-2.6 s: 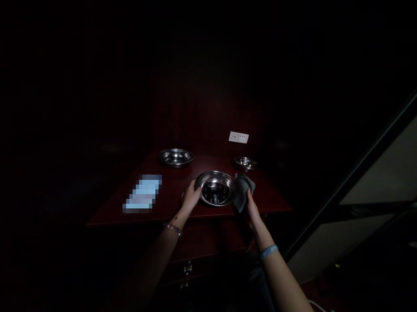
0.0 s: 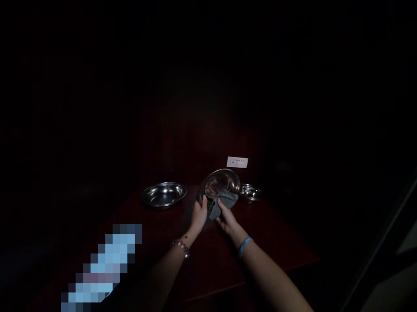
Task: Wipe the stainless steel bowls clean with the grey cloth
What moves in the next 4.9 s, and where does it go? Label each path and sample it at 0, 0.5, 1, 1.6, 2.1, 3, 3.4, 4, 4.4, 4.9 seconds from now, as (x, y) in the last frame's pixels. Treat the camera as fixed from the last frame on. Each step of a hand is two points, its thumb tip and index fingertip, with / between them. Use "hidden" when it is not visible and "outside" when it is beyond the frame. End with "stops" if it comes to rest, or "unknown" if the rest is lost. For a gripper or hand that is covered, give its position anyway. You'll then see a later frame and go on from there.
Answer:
grey cloth: (223, 203) (227, 207) (230, 205) (229, 208) (229, 208) (230, 209) (226, 211) stops
left hand: (207, 196)/(209, 194) (209, 198)/(208, 193) (218, 205)/(218, 199) (206, 197)/(207, 197) (217, 207)/(213, 199) (216, 206)/(210, 196) (212, 209)/(210, 202) stops
right hand: (218, 200)/(215, 201) (224, 204)/(224, 201) (226, 204)/(225, 200) (227, 204)/(227, 204) (227, 205)/(225, 202) (227, 206)/(226, 204) (223, 208)/(221, 207) stops

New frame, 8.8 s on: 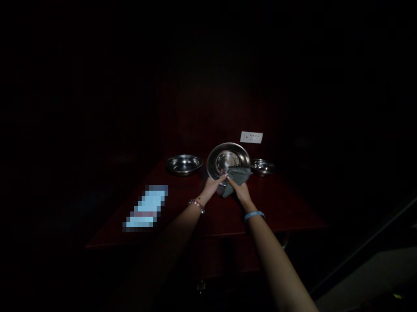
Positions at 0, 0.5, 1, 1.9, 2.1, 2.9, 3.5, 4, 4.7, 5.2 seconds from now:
large stainless steel bowl: (229, 162) (229, 162) (229, 162) (229, 163) (230, 163) (230, 163) (234, 163) (234, 163) (236, 166) (238, 165)
right hand: (229, 179)/(230, 174) (230, 179)/(230, 175) (231, 179)/(231, 176) (230, 180)/(231, 177) (231, 179)/(231, 177) (231, 179)/(231, 177) (235, 177)/(235, 175) (236, 176)/(236, 174) (239, 176)/(240, 172) (238, 176)/(239, 172)

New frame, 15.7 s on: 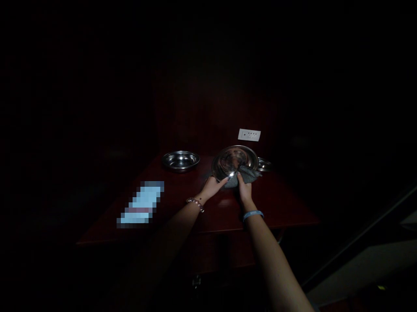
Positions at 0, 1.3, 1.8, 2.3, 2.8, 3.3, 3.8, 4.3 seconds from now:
left hand: (228, 179)/(227, 175) (221, 172)/(218, 178) (226, 177)/(221, 174) (222, 172)/(220, 174) (228, 176)/(226, 172) (224, 170)/(222, 170) (227, 174)/(222, 165) (224, 172)/(218, 161)

